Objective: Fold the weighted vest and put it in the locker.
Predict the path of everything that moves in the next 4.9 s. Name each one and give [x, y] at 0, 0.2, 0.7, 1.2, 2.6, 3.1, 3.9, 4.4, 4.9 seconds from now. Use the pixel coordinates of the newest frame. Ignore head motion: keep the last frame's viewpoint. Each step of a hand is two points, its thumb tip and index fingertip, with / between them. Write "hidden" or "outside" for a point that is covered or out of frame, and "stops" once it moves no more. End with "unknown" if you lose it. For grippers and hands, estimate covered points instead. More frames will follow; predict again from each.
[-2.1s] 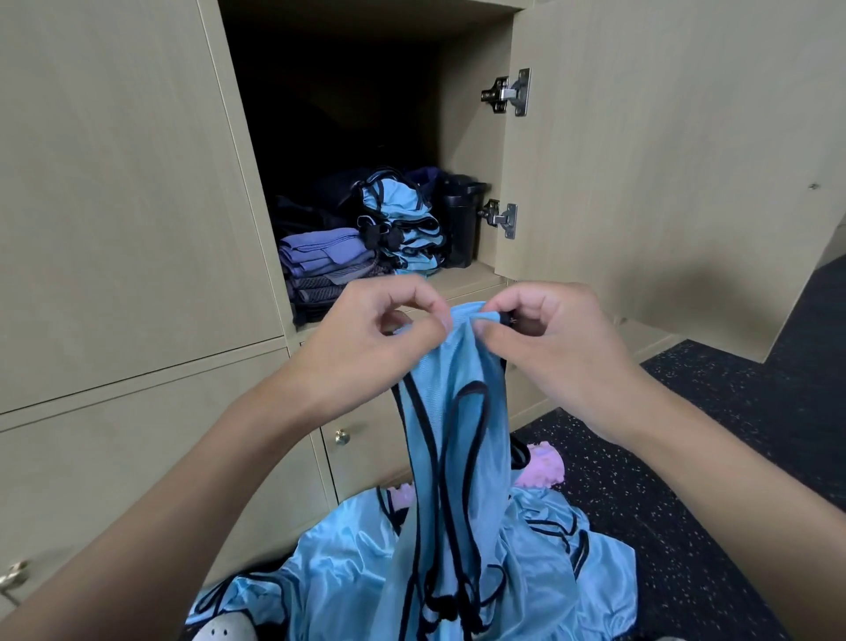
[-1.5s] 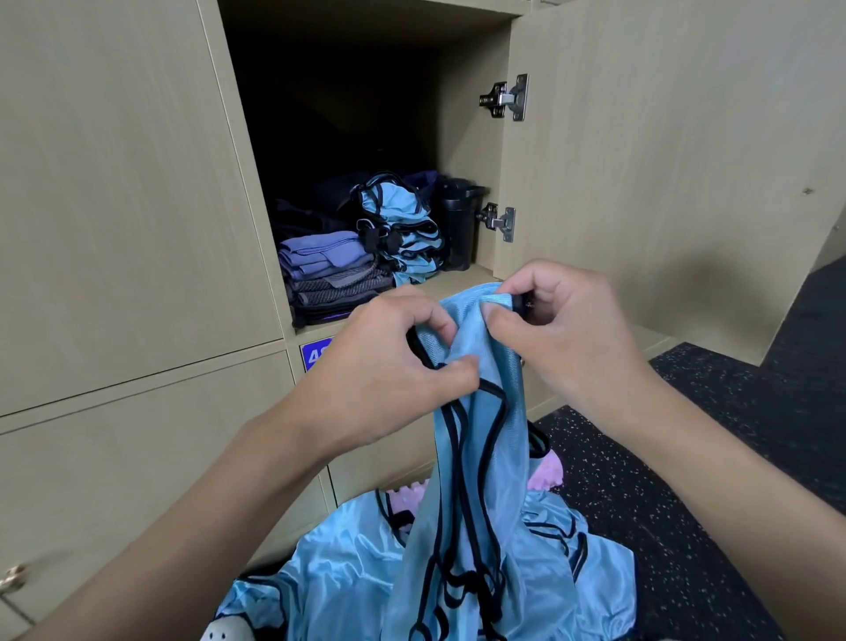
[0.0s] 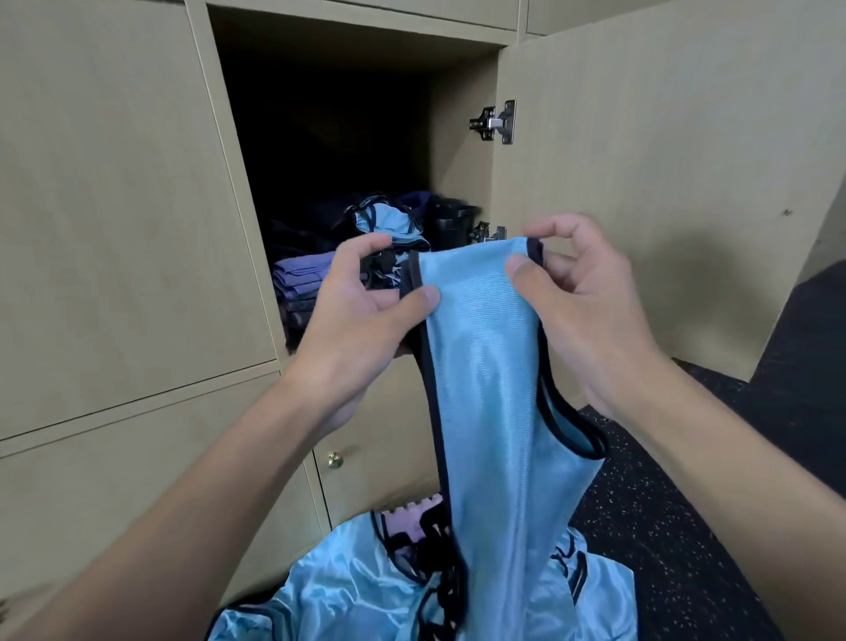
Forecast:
light blue vest with black trim: [500, 443] [471, 440] [446, 452] [511, 449] [460, 461] [464, 456] [450, 464] [440, 468] [463, 479]
left hand: [434, 293]/[398, 239] [404, 270]/[376, 225] [394, 286]/[352, 227] [485, 369]/[396, 279] [469, 339]/[366, 292] [416, 340]/[391, 279] [404, 342]/[385, 267] [408, 340]/[389, 269] [410, 351]/[344, 293]
right hand: [505, 261]/[515, 234] [472, 331]/[487, 255] [474, 363]/[492, 245] [502, 320]/[535, 224] [448, 351]/[516, 243] [493, 310]/[562, 234] [462, 348]/[513, 255] [436, 395]/[485, 275] [476, 332]/[519, 262]

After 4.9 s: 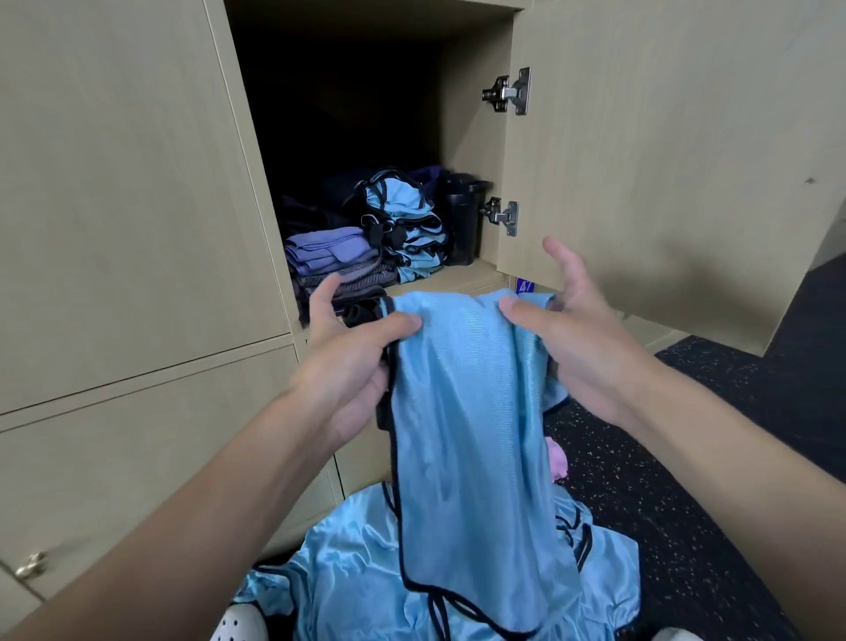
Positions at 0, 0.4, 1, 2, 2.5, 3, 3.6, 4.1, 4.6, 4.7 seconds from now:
light blue vest with black trim: [473, 443] [448, 402] [456, 429] [478, 476] [487, 456] [454, 467] [452, 438] [436, 424] [469, 455] [483, 469]
left hand: [423, 319]/[357, 263] [397, 298]/[385, 262] [421, 334]/[402, 345] [445, 340]/[394, 363] [441, 341]/[426, 364] [438, 339]/[414, 363] [419, 324]/[397, 354] [421, 318]/[395, 348] [448, 344]/[429, 367] [450, 347]/[432, 369]
right hand: [488, 301]/[531, 232] [519, 312]/[514, 291] [526, 308]/[530, 324] [515, 375]/[498, 372] [529, 349]/[515, 358] [508, 348]/[542, 370] [510, 347]/[519, 337] [477, 377]/[501, 358] [468, 356]/[480, 342] [475, 359]/[477, 329]

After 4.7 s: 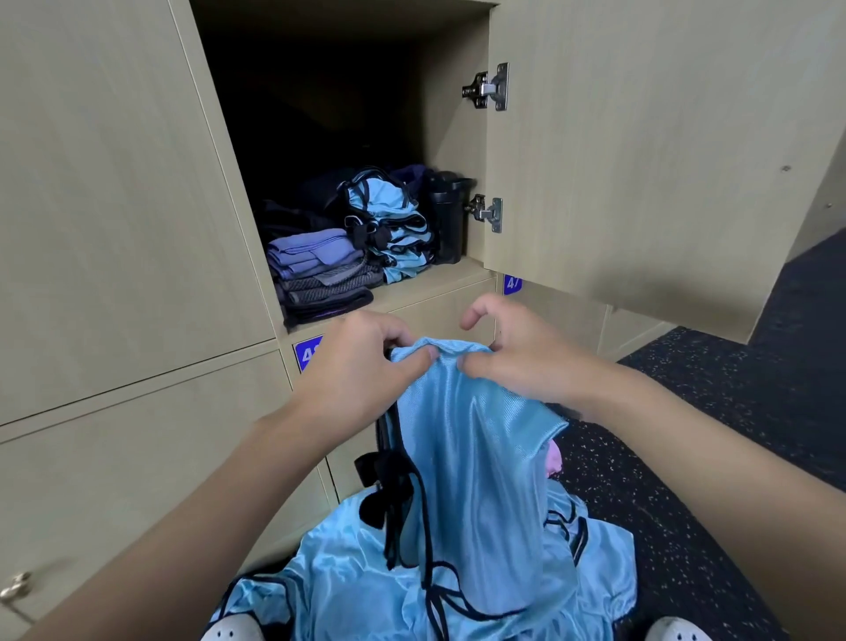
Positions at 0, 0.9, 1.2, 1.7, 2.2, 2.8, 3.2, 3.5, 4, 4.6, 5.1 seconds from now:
light blue vest with black trim: [469, 469] [461, 437] [452, 444] [458, 413] [466, 405] [457, 371] [464, 344] [460, 342] [457, 351] [461, 353] [372, 252]
left hand: [433, 347]/[415, 370] [431, 369]/[445, 359] [430, 338]/[440, 321] [455, 342]/[379, 267] [466, 362]/[438, 300] [436, 320]/[405, 282] [452, 347]/[368, 242] [440, 336]/[373, 214] [466, 405]/[420, 230] [430, 369]/[430, 313] [367, 270]/[356, 251]
right hand: [459, 359]/[460, 328] [470, 345]/[469, 348] [452, 395]/[437, 359] [467, 310]/[493, 271] [472, 331]/[482, 268] [442, 366]/[476, 255] [467, 314]/[517, 221] [455, 351]/[469, 226] [466, 375]/[453, 294] [468, 375]/[455, 290] [395, 264]/[398, 210]

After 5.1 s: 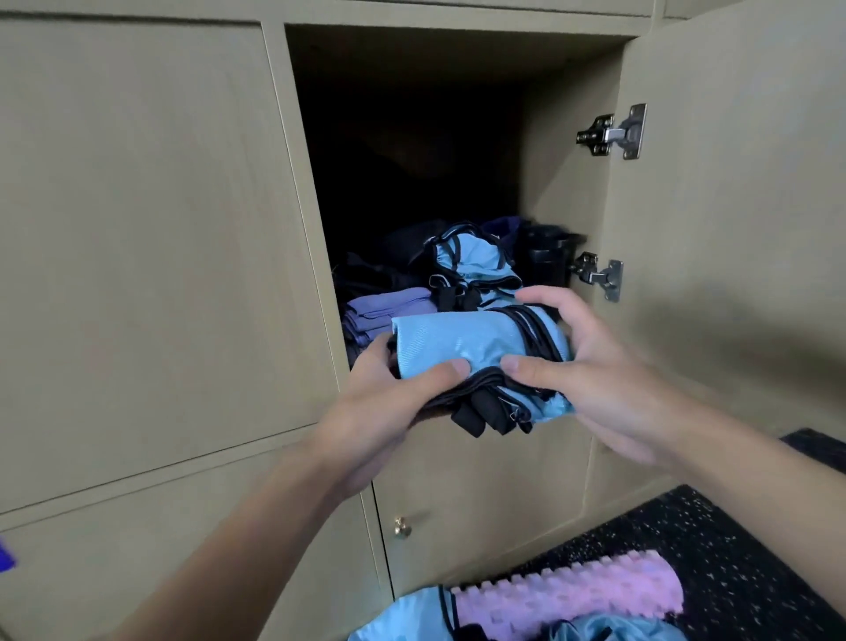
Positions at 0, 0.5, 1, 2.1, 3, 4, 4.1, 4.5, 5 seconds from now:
light blue vest with black trim: [476, 357] [421, 257] [384, 261] [388, 276] stops
light blue vest with black trim: [407, 619] [407, 619] [407, 619] [407, 619] [407, 619] [407, 619] [407, 619] outside outside
left hand: [464, 369]/[449, 338] [422, 255]/[396, 229] [385, 259]/[359, 241] [385, 275]/[360, 260] [436, 336]/[430, 320] outside/[495, 640] outside outside [483, 554]/[478, 560]
right hand: [501, 366]/[510, 294] [436, 253]/[432, 217] [398, 257]/[392, 234] [401, 286]/[390, 257] [460, 346]/[455, 311] outside outside/[553, 635] outside [489, 599]/[513, 609]

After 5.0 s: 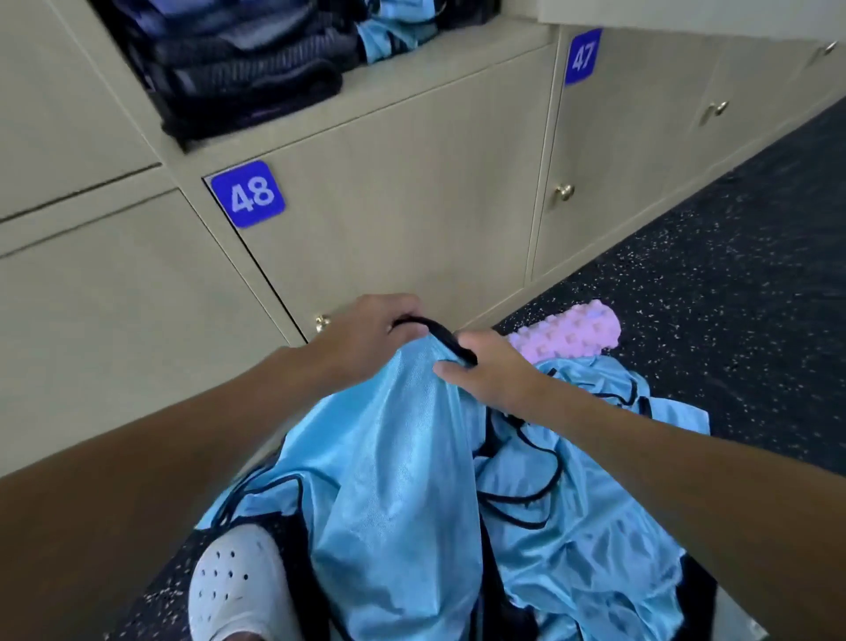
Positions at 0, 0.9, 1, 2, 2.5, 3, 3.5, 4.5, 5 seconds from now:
light blue vest with black trim: [390, 482] [437, 349] [428, 376] [393, 421] [467, 358] [412, 420] [473, 365] hidden hidden
left hand: [422, 324]/[417, 332] outside/[318, 20] outside [452, 150]/[452, 91] [371, 221]/[338, 196] [467, 121]/[448, 124] [375, 51]/[346, 81] outside outside
right hand: [435, 367]/[462, 369] [468, 100]/[485, 30] [446, 105]/[449, 12] [463, 137]/[457, 96] [553, 44]/[533, 57] [432, 186]/[414, 109] [520, 94]/[516, 100] outside outside

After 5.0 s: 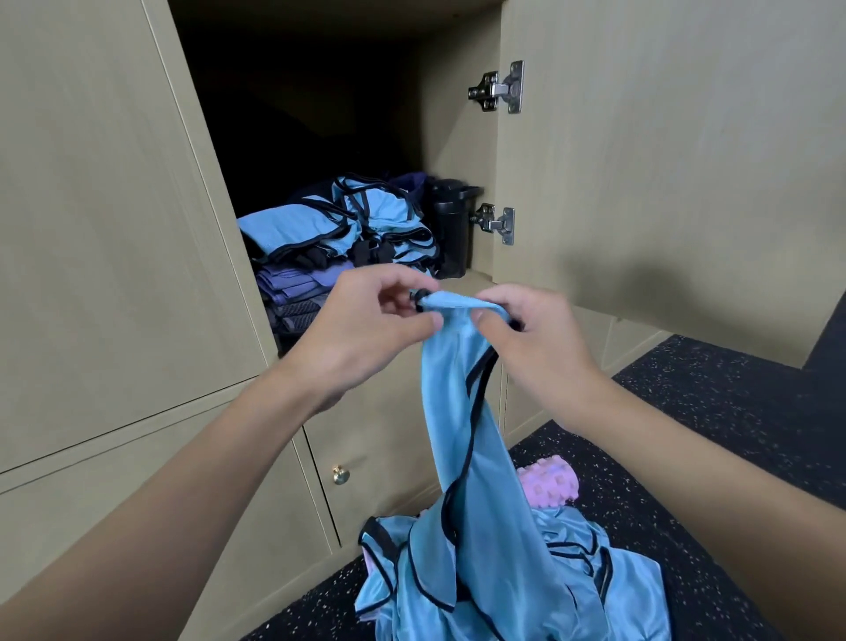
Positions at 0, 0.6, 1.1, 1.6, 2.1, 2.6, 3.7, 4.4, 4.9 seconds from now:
light blue vest with black trim: [478, 496] [441, 515] [444, 520] [428, 519] [420, 493] [417, 465] [398, 457] [397, 458] [389, 458]
left hand: [442, 320]/[443, 292] [408, 304]/[408, 326] [416, 300]/[409, 324] [431, 308]/[413, 322] [377, 274]/[353, 296] [345, 257]/[330, 273] [317, 238]/[291, 264] [310, 237]/[302, 252] [310, 243]/[297, 260]
right hand: [477, 311]/[459, 318] [461, 331]/[451, 328] [433, 345]/[440, 355] [409, 354]/[421, 326] [423, 402]/[417, 377] [440, 379]/[426, 356] [425, 397]/[429, 411] [426, 422]/[427, 422] [437, 420]/[433, 426]

